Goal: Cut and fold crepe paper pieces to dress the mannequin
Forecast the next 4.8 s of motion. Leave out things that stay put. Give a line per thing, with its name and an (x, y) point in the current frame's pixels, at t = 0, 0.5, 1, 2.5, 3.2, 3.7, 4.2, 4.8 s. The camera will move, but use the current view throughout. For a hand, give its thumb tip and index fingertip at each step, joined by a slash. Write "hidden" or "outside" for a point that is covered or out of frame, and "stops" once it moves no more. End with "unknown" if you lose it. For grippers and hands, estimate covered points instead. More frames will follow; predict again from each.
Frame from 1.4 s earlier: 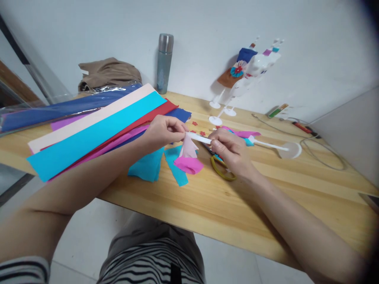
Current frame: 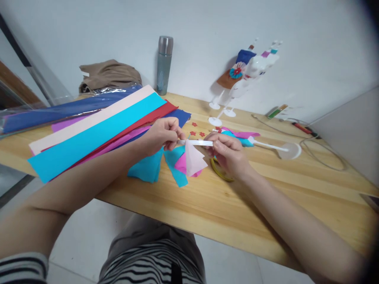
white tape roll: (197, 143) (198, 138) (194, 123) (177, 133) (172, 136) (171, 131) stops
pale pink folded paper piece: (194, 160) (200, 155) (213, 136) (179, 153) (186, 157) stops
magenta crepe paper piece: (184, 166) (184, 166) (184, 166) (184, 166) (194, 162) (196, 141) (193, 147) (195, 148)
left hand: (174, 143)/(172, 133) (184, 144)/(182, 145) (181, 123)/(180, 133) (169, 136)/(169, 136) (165, 130)/(170, 132) (198, 147)/(196, 145) (195, 151)/(191, 150) (200, 153)/(189, 162)
right hand: (212, 140)/(208, 149) (209, 138)/(206, 145) (231, 125)/(209, 126) (190, 159)/(185, 146) (201, 161)/(207, 160) (193, 151)/(199, 146) (188, 153)/(194, 151) (198, 152)/(193, 145)

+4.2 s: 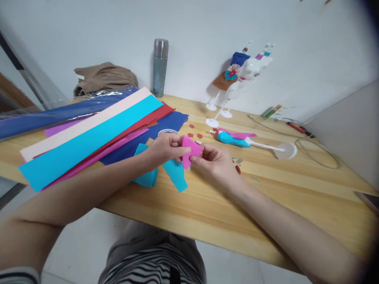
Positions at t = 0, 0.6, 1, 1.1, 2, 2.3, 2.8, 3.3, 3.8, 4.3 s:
magenta crepe paper piece: (191, 151) (193, 152) (194, 158) (195, 162) (192, 161) (190, 164) (191, 162) (192, 165) (194, 144) (197, 140)
left hand: (193, 154)/(189, 153) (197, 157)/(187, 166) (193, 149)/(193, 145) (193, 150)/(193, 146) (185, 146)/(184, 145) (186, 150)/(185, 148) (188, 136)/(183, 150) (188, 147)/(181, 154) (183, 135)/(179, 143) (188, 135)/(183, 143)
right hand: (186, 157)/(192, 154) (196, 155)/(190, 148) (194, 150)/(198, 158) (192, 152)/(196, 160) (192, 152)/(193, 161) (186, 158)/(189, 164) (186, 157)/(191, 164) (187, 155)/(193, 165) (190, 152)/(191, 138) (196, 147)/(195, 144)

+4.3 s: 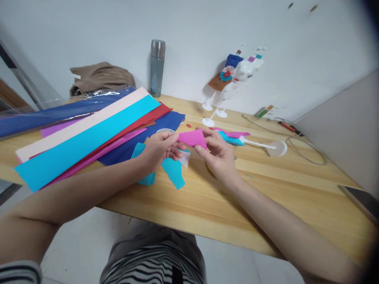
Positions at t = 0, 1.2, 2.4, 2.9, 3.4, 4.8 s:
magenta crepe paper piece: (193, 139) (185, 132) (189, 141) (212, 198) (214, 182) (216, 213)
scissors with red and yellow handles: hidden (212, 160) (210, 159) (200, 154) (199, 152) (227, 171)
left hand: (185, 134)/(180, 142) (187, 137)/(181, 137) (193, 146)/(185, 149) (207, 193)/(204, 192) (205, 180)/(199, 180) (209, 202)/(204, 201)
right hand: (193, 146)/(192, 143) (221, 164)/(212, 155) (231, 165)/(217, 154) (216, 163)/(214, 162) (224, 154)/(217, 146) (234, 141)/(237, 148)

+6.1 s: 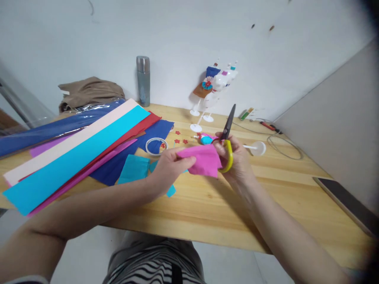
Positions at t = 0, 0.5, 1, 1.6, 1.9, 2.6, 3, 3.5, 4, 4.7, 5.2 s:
magenta crepe paper piece: (201, 160) (193, 153) (192, 147) (186, 145) (187, 147) (186, 154) (186, 160) (187, 162) (188, 168) (188, 167) (182, 153)
scissors with red and yellow handles: (225, 141) (222, 148) (217, 134) (221, 136) (217, 147) (222, 149) (223, 159) (226, 158) (232, 148) (230, 145) (207, 161)
left hand: (198, 160)/(199, 162) (190, 153)/(190, 155) (195, 154)/(188, 155) (191, 143)/(182, 154) (191, 145)/(186, 149) (188, 156)/(189, 155) (188, 156)/(186, 154) (184, 158)/(187, 147) unknown
right hand: (211, 145)/(217, 135) (203, 153)/(213, 147) (196, 138)/(207, 133) (205, 139)/(204, 137) (197, 157)/(202, 143) (200, 158)/(203, 145) (197, 166)/(207, 152) (199, 166)/(207, 154) (208, 153)/(217, 144) (211, 145)/(216, 142) (188, 166)/(198, 160)

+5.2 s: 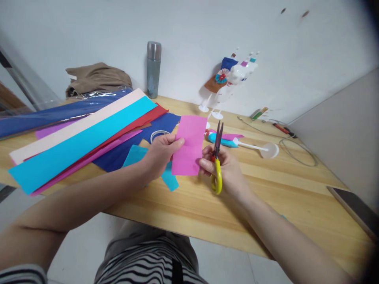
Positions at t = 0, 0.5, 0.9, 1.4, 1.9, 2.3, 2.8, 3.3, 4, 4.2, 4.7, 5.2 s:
magenta crepe paper piece: (189, 146) (190, 149) (198, 154) (186, 144) (185, 147) (189, 146) (201, 150) (197, 141) (170, 126) (172, 132) (192, 154) (188, 165)
scissors with red and yellow handles: (216, 156) (221, 152) (224, 152) (227, 148) (216, 166) (234, 165) (237, 144) (237, 144) (225, 152) (218, 153) (221, 154) (223, 156)
left hand: (191, 141)/(190, 146) (193, 143)/(191, 150) (203, 157)/(199, 156) (194, 146)/(194, 146) (191, 147)/(194, 149) (191, 150)/(190, 150) (192, 156)/(195, 162) (186, 147)/(196, 154) (169, 120)/(178, 125) (170, 123)/(179, 125) (192, 150)/(195, 152) (194, 159)/(197, 152)
right hand: (194, 160)/(205, 155) (198, 158)/(206, 148) (196, 158)/(211, 153) (207, 155)/(211, 140) (195, 165)/(200, 149) (204, 161)/(214, 146) (212, 147)/(221, 133) (213, 147)/(224, 137) (203, 152)/(211, 143) (199, 155)/(207, 146) (197, 159)/(208, 149) (197, 163)/(210, 149)

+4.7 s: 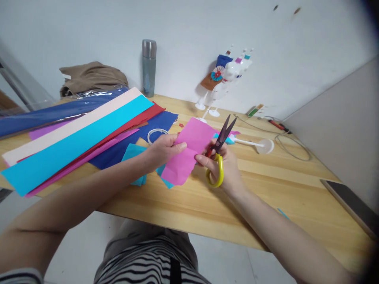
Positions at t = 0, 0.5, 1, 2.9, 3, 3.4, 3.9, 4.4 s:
magenta crepe paper piece: (188, 151) (185, 162) (186, 163) (185, 163) (186, 163) (178, 141) (176, 138) (178, 144)
left hand: (188, 147)/(191, 149) (191, 155)/(193, 148) (184, 156)/(187, 156) unknown
right hand: (193, 156)/(204, 146) (193, 160)/(206, 146) (200, 151)/(209, 143) (193, 155)/(202, 147) (196, 153)/(204, 146) (213, 155)/(197, 144) (225, 152)/(195, 158) (224, 154)/(196, 165)

